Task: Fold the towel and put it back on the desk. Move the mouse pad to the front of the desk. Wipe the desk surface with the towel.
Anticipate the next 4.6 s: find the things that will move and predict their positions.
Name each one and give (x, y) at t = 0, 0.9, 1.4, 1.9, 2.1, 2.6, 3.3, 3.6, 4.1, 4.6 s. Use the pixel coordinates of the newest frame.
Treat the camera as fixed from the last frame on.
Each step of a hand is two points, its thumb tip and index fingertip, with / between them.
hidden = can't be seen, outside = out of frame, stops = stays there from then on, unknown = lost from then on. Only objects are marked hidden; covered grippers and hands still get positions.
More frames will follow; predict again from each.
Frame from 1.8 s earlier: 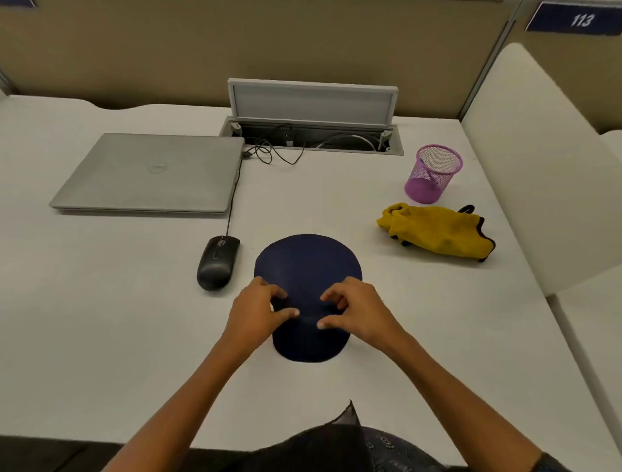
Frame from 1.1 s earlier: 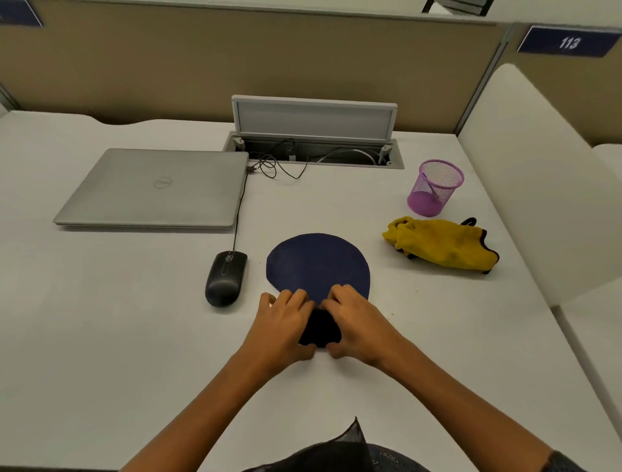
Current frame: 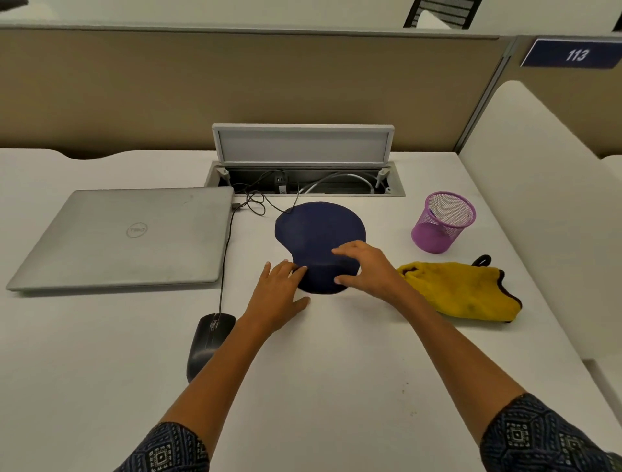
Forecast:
yellow towel with black trim: (461, 291) (454, 289) (420, 305) (426, 278) (400, 322) (248, 278) (275, 393) (407, 293) (368, 370) (307, 423)
black wired mouse: (209, 344) (215, 332) (220, 315) (220, 303) (214, 301) (190, 278) (198, 312) (214, 328) (221, 328) (217, 338)
left hand: (310, 292)/(305, 261) (234, 357)/(196, 327) (238, 323)/(194, 302) (235, 310)/(195, 285) (227, 308)/(186, 281) (200, 278)/(162, 258) (207, 322)/(170, 292) (225, 349)/(189, 306) (237, 345)/(201, 309) (191, 349)/(186, 323)
right hand: (334, 278)/(333, 248) (439, 304)/(431, 268) (408, 304)/(393, 277) (416, 288)/(411, 255) (386, 332)/(373, 299) (261, 277)/(250, 250) (315, 358)/(273, 349) (417, 288)/(399, 262) (367, 335)/(350, 319) (333, 429)/(289, 424)

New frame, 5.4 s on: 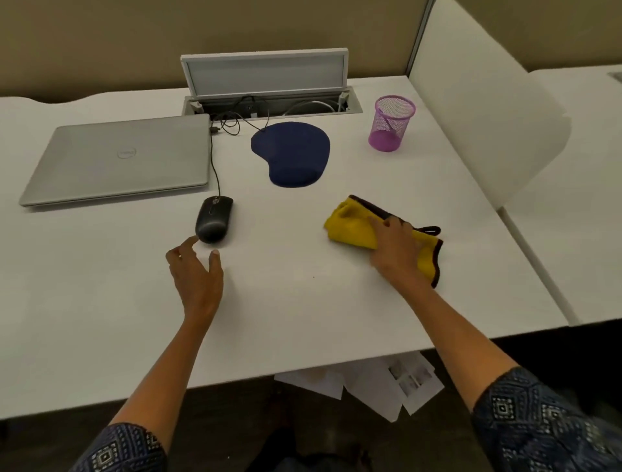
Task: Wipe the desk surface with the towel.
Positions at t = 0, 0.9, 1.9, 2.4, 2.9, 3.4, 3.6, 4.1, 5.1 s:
yellow towel with black trim: (384, 239) (375, 355) (416, 362) (322, 299) (417, 403) (400, 388) (390, 370) (395, 258) (398, 153)
left hand: (214, 251)/(194, 236) (257, 274)/(233, 252) (247, 301)/(232, 274) (232, 296)/(220, 270) (309, 316)/(299, 286) (327, 324)/(318, 295) (381, 337)/(360, 317) (355, 250)/(358, 231) (368, 161)/(389, 129)
right hand: (378, 248)/(372, 216) (386, 373)/(349, 359) (437, 370)/(391, 348) (319, 308)/(296, 298) (421, 409)/(390, 396) (428, 405)/(396, 367) (414, 372)/(393, 327) (397, 238)/(386, 217) (442, 174)/(423, 144)

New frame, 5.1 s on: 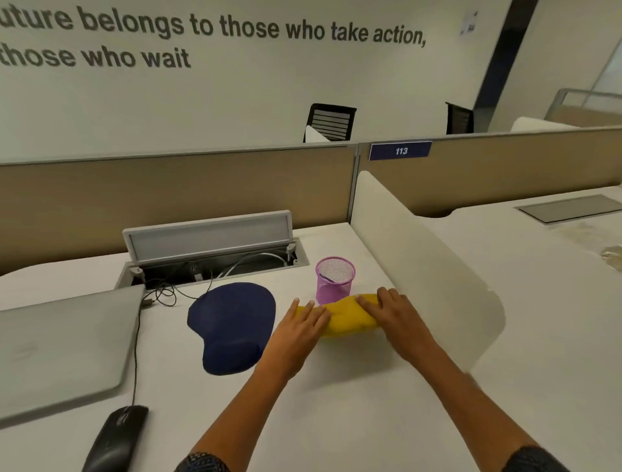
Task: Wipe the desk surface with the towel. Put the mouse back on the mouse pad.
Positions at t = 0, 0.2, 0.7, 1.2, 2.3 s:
yellow towel with black trim: (347, 316) (348, 345) (353, 347) stops
black wired mouse: (116, 443) (116, 443) (116, 443) (116, 443) (216, 307)
left hand: (313, 338)/(330, 304) (338, 368)/(330, 334) (344, 375)/(323, 331) (182, 397)/(163, 370) (232, 305)/(196, 294)
right hand: (395, 346)/(368, 312) (373, 362)/(363, 326) (350, 361)/(350, 324) (292, 383)/(311, 339) (283, 372)/(295, 353)

